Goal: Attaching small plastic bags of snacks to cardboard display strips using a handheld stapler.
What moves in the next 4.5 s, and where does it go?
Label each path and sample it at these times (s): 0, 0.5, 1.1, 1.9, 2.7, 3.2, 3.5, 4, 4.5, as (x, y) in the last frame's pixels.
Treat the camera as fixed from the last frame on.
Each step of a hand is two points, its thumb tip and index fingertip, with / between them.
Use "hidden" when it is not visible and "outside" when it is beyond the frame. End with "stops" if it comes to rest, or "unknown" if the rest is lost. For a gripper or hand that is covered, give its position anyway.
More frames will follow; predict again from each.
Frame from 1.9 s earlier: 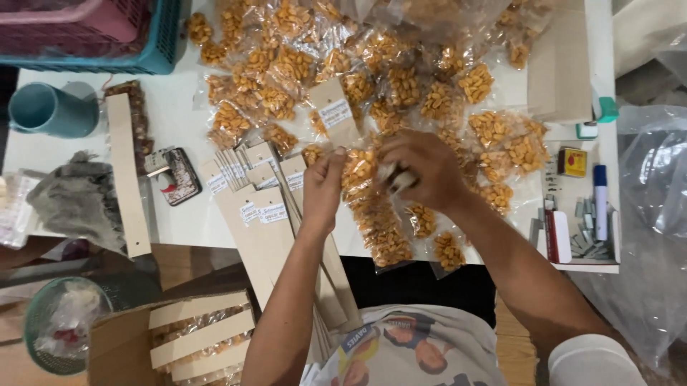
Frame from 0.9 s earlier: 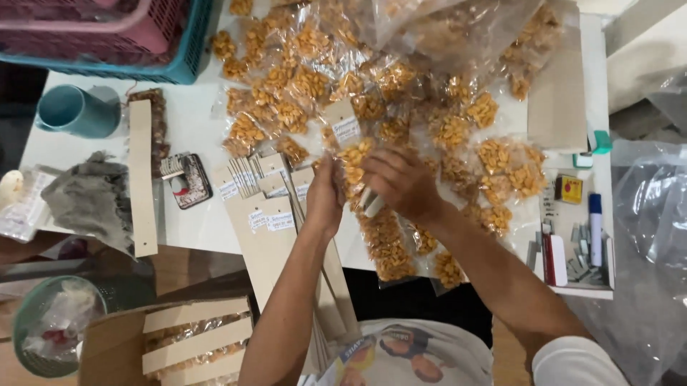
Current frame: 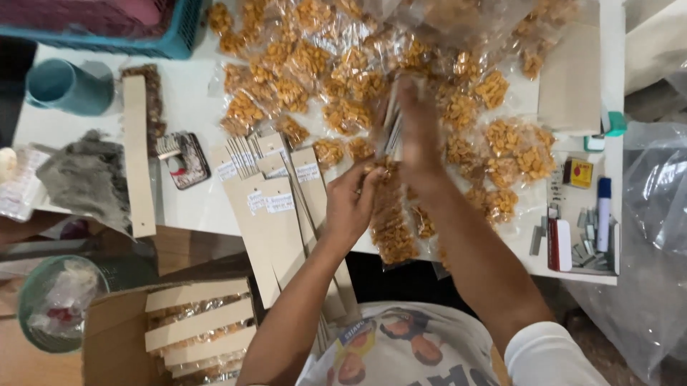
beige handheld stapler: (392, 123) (459, 265) (423, 176) (456, 162) (302, 201) (315, 202) stops
cardboard display strip: (389, 188) (135, 338) outside (203, 331) hidden hidden hidden hidden hidden
large clear plastic bag: (462, 19) (462, 19) (462, 19) (462, 19) outside outside outside outside outside
left hand: (379, 169)/(385, 178) (132, 331)/(62, 345) outside (222, 333)/(221, 320) (322, 198)/(299, 177) (327, 200)/(309, 176) (326, 198)/(308, 175) (322, 200)/(306, 177) (329, 200)/(312, 178)
right hand: (406, 84)/(378, 120) (462, 262)/(455, 243) (416, 182)/(412, 152) (463, 165)/(442, 143) (285, 126)/(268, 93) (260, 18)/outside outside (365, 72)/(377, 66) (439, 58)/(439, 42)

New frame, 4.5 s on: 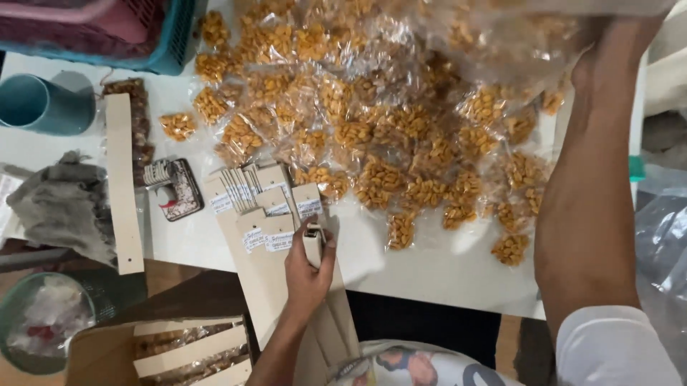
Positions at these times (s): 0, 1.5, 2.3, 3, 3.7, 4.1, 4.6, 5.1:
beige handheld stapler: (313, 243) (306, 248) (421, 310) (422, 280) (385, 259) (349, 244) (352, 247) (358, 243)
cardboard display strip: (284, 279) (284, 279) (291, 282) (202, 197) (298, 172) (284, 162) (267, 198) (291, 160)
small bag of orange snacks: (400, 229) (400, 229) (400, 229) (397, 269) (345, 290) (327, 270) (314, 284) hidden
small bag of orange snacks: hidden (374, 212) (374, 212) (374, 212) hidden hidden (371, 212) (335, 280)
left hand: (330, 245)/(313, 218) (331, 252)/(317, 231) (315, 379)/(281, 361) (286, 327)/(290, 333) (328, 289)/(335, 276) (308, 278)/(311, 267) (299, 286)/(300, 272) (302, 260)/(324, 273)
right hand: (455, 97)/(455, 81) (430, 183)/(430, 155) (427, 310)/(412, 284) (403, 288)/(400, 283) (352, 273)/(354, 248) (343, 233)/(320, 217) (341, 245)/(356, 224) (341, 256)/(343, 242)

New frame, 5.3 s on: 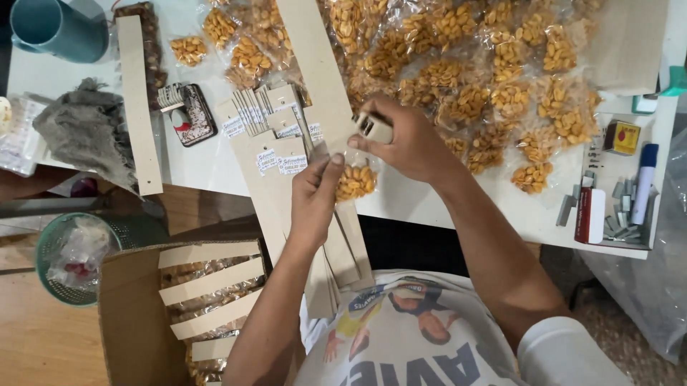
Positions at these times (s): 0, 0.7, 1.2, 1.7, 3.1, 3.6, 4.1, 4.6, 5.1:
beige handheld stapler: (375, 128) (419, 120) (389, 129) (371, 112) (386, 113) (396, 148) (418, 104) (412, 111) (428, 117)
cardboard display strip: (317, 70) (317, 71) (331, 67) (354, 69) (366, 74) (333, 73) (338, 75) (392, 110) (359, 97)
left hand: (345, 150)/(355, 172) (353, 160)/(359, 167) (332, 143)/(339, 140) (354, 156)/(367, 163) (376, 158)/(387, 153) (348, 139)/(349, 137) (355, 142)/(366, 153) (378, 158)/(379, 153) (356, 139)/(356, 134)
right hand: (348, 143)/(358, 124) (400, 121)/(421, 111) (378, 142)/(380, 129) (383, 72)/(352, 91) (393, 72)/(361, 85) (404, 117)/(407, 115) (407, 104)/(394, 104) (401, 93)/(394, 90) (407, 127)/(408, 113)

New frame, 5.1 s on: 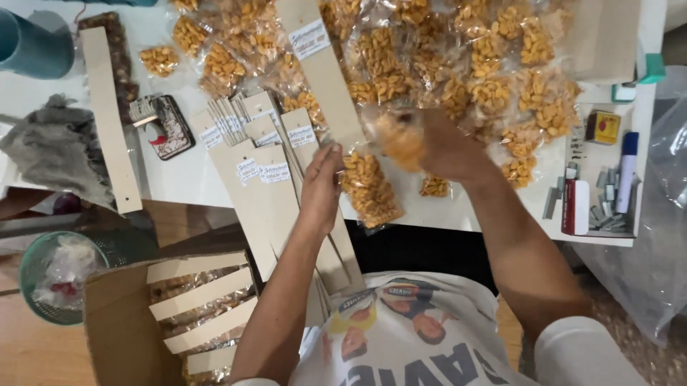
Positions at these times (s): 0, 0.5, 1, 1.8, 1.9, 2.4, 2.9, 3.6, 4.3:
beige handheld stapler: (406, 120) (382, 90) (405, 107) (425, 72) (393, 102) (367, 65) (349, 91) (365, 83) (371, 89)
cardboard display strip: (335, 102) (341, 110) (307, 117) (310, 116) (321, 114) (330, 109) (314, 125) (343, 116) (364, 122)
small bag of orange snacks: (399, 142) (366, 166) (345, 162) hidden hidden hidden hidden hidden hidden
small bag of orange snacks: hidden hidden hidden (407, 125) (388, 154) (351, 152) (342, 157) hidden hidden
left hand: (334, 145)/(336, 139) (346, 154)/(349, 166) (325, 149)/(322, 170) (317, 143)/(317, 139) (322, 141)/(325, 135) (329, 136)/(339, 156) (317, 140)/(323, 142) (305, 121)/(344, 119) (360, 143)/(369, 140)
right hand: (384, 131)/(386, 116) (366, 78)/(353, 104) (409, 115)/(403, 96) (391, 89)/(391, 76) (367, 119)/(360, 108) (340, 68)/(338, 82) (342, 88)/(342, 81) (347, 101)/(348, 77) (377, 48)/(353, 88)

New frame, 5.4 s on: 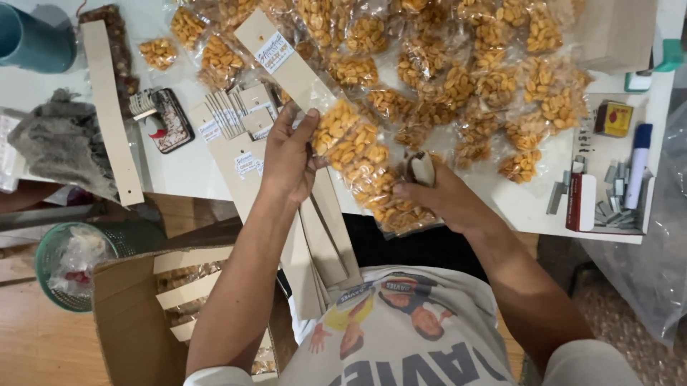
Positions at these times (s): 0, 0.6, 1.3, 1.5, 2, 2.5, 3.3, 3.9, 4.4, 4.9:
beige handheld stapler: (421, 168) (476, 165) (507, 94) (414, 85) (410, 69) (480, 94) (434, 18) (417, 54) (350, 42) (289, 32)
cardboard display strip: (330, 123) (350, 123) (370, 128) (381, 126) (394, 129) (373, 126) (391, 135) (345, 147) outside (238, 379)
small bag of orange snacks: hidden hidden (488, 140) (377, 128) (394, 135) (371, 126) hidden hidden hidden hidden
left hand: (310, 115)/(307, 111) (332, 118)/(335, 112) (351, 114)/(353, 105) (339, 101)/(356, 109) (378, 113)/(372, 139) (355, 103)/(350, 95) (368, 98)/(358, 132) (327, 154)/(336, 167) outside outside
right hand: (389, 190)/(390, 169) (463, 177)/(465, 143) (448, 123)/(455, 107) (392, 112)/(399, 84) (419, 17)/(394, 40) (469, 101)/(489, 96) (398, 24)/(398, 28) (379, 59)/(386, 63) (396, 83)/(407, 69) (432, 78)/(441, 71)

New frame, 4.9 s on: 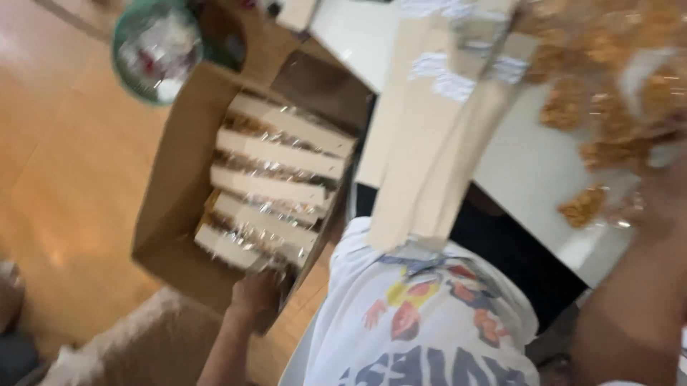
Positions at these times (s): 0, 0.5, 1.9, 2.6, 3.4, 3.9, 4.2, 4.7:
beige handheld stapler: outside outside (674, 248) (657, 270) (601, 149) (637, 138) (629, 143) outside
cardboard display strip: (429, 145) (429, 145) (429, 145) (429, 145) (414, 158) outside outside outside
small bag of orange snacks: (582, 207) (582, 207) (582, 207) (603, 188) (571, 171) stops
left hand: (275, 286)/(276, 286) (411, 157)/(415, 122) (494, 251)/(494, 227) (602, 231)/(625, 224) (385, 217)/(377, 211) (453, 135)/(458, 129) (585, 110)/(585, 132) (620, 121)/(631, 113)
right hand: (676, 118)/outside outside (647, 224)/(669, 228) (640, 252)/(660, 248) (589, 160)/(619, 153) (616, 156)/(666, 133) (600, 154)/(639, 115) (666, 109)/outside

